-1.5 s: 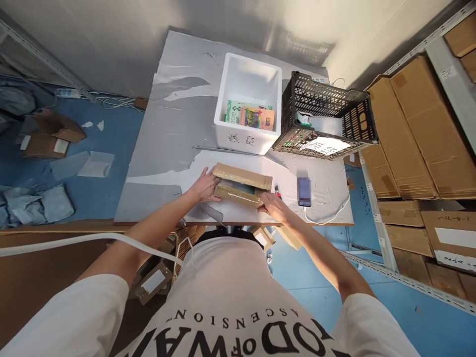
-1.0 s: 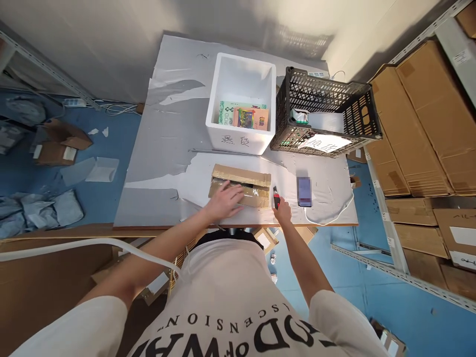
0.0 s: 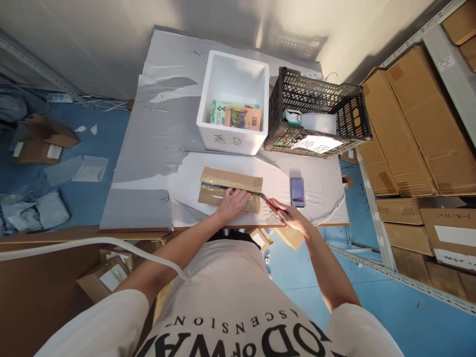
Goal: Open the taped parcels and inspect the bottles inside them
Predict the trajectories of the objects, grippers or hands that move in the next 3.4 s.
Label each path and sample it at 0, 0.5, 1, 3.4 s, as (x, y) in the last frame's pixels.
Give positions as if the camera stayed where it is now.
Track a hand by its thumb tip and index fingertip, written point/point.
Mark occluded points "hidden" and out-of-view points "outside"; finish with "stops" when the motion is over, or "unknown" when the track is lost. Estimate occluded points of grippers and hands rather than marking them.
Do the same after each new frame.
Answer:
left hand: (249, 209)/(250, 196) (247, 214)/(250, 201) (247, 216)/(249, 202) (231, 210)/(226, 205)
right hand: (277, 209)/(271, 198) (275, 215)/(269, 204) (275, 218)/(270, 206) (242, 200)/(241, 202)

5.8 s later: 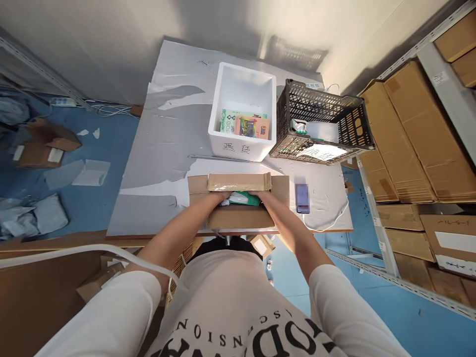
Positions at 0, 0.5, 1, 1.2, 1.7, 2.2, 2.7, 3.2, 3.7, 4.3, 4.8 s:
brown cardboard parcel: (239, 201) (240, 205) (240, 205) (240, 205) (240, 205) (240, 205) (240, 206) (238, 203) (238, 166) (240, 170) (240, 170)
crumpled white packing paper: (237, 198) (244, 205) (249, 194) (250, 188) (149, 186) (159, 197) (164, 194) stops
green product carton: (251, 199) (251, 199) (251, 199) (251, 199) (251, 199) (251, 199) (232, 203) (237, 195) (272, 189) (243, 212) (248, 211)
left hand: (237, 186)/(237, 181) (242, 211)/(243, 196) (243, 194)/(245, 191) (243, 193)/(244, 185) (139, 183)/(141, 176) (161, 196)/(142, 183) (238, 232)/(242, 217) (235, 221)/(242, 210) (237, 186)/(242, 175) (240, 213)/(242, 203) (242, 217)/(248, 209)

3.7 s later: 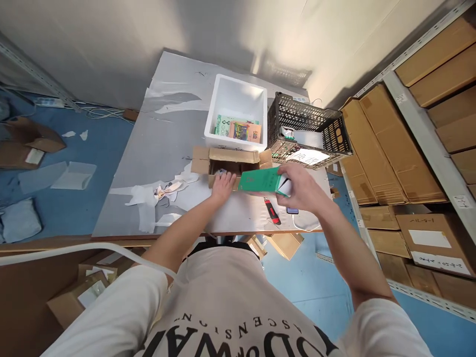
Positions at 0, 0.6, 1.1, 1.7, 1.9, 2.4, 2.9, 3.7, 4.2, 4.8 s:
green product carton: (263, 181) (236, 206) (241, 205) (239, 203) (236, 204) (237, 208) (243, 208) (241, 194) stops
cream bottle with blue lid: hidden hidden hidden (241, 200) (239, 201) (240, 205) (249, 205) (259, 191) (252, 193) (262, 200)
left hand: (231, 186)/(236, 175) (233, 210)/(236, 200) (236, 213)/(241, 206) (240, 214)/(236, 196) (240, 216)/(235, 194) (242, 216)/(238, 193) (250, 214)/(243, 194) (241, 203)/(230, 182) (258, 220)/(248, 196) (251, 224)/(251, 206)
right hand: (277, 195)/(272, 175) (235, 215)/(235, 196) (244, 212)/(243, 211) (252, 207)/(248, 205) (245, 207)/(242, 204) (244, 204)/(236, 200) (255, 213)/(243, 199) (278, 215)/(274, 203) unknown

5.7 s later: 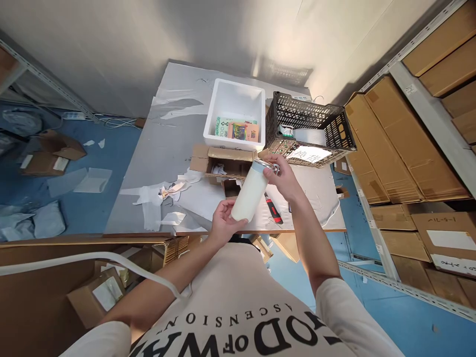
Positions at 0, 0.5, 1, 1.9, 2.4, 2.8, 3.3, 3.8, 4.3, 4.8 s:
green product carton: (231, 189) (231, 189) (231, 189) (226, 190) (227, 192) (227, 192) (232, 192) (233, 189) (233, 190) (266, 163)
cream bottle with blue lid: (251, 192) (251, 196) (251, 195) (247, 183) (238, 191) (232, 191) (234, 191) hidden hidden hidden
left hand: (247, 222)/(235, 205) (242, 224)/(240, 208) (249, 227)/(233, 205) (237, 200)/(227, 182) (237, 202)/(228, 184) (236, 202)/(228, 184) (234, 203)/(229, 187) (231, 197)/(230, 187) (231, 197)/(230, 183) (225, 195)/(222, 182)
right hand: (264, 170)/(266, 158) (272, 176)/(264, 162) (262, 181)/(264, 165) (256, 190)/(263, 174) (234, 199)/(232, 182) (233, 203)/(230, 189) (238, 202)/(238, 187) (236, 193)/(238, 175) (233, 202)/(231, 188) unknown

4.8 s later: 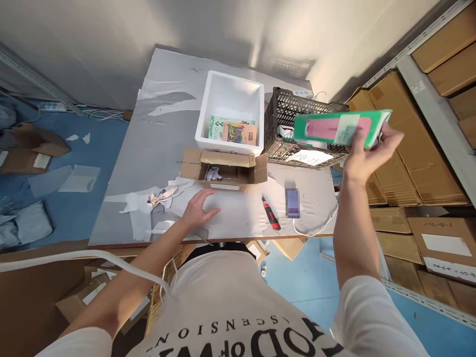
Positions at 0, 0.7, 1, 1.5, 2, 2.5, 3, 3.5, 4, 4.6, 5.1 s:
brown cardboard parcel: (225, 170) (225, 170) (225, 170) (225, 193) (226, 200) (227, 207) (226, 203) (229, 189) (224, 190) (221, 190) (226, 190)
red and black utility knife: (271, 213) (271, 213) (271, 213) (271, 213) (271, 213) (271, 213) (271, 213) (271, 213) (255, 184) (215, 186) (269, 190)
green product carton: (264, 170) (306, 134) stops
left hand: (220, 208)/(217, 193) (189, 203)/(185, 198) (193, 192)/(189, 184) (201, 201)/(198, 198) (196, 208)/(199, 207) (202, 217)/(198, 208) (207, 203)/(202, 202) (219, 196)/(207, 187) (223, 210)/(223, 197) stops

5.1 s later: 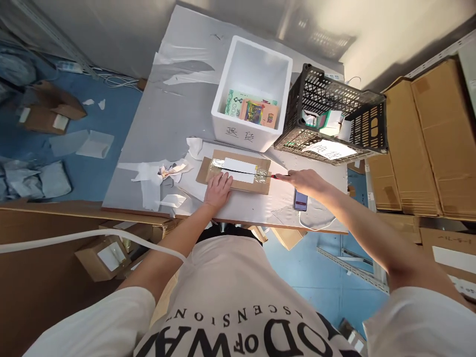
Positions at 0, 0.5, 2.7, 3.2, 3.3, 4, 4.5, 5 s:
brown cardboard parcel: (237, 173) (239, 172) (277, 220) (289, 279) (282, 273) hidden hidden hidden
red and black utility knife: (281, 178) (285, 198) hidden (282, 204) stops
crumpled white packing paper: (163, 174) (163, 174) (233, 184) hidden hidden hidden hidden hidden
left hand: (231, 191)/(233, 177) (231, 196)/(232, 178) (238, 191)/(241, 181) (282, 260)/(286, 250) unknown
right hand: (294, 181)/(278, 176) (286, 207)/(290, 198) (314, 246)/(308, 231) (304, 300)/(300, 297) (295, 290)/(293, 289) (262, 214)/(261, 207) (262, 210)/(260, 204) (198, 164)/(199, 164)

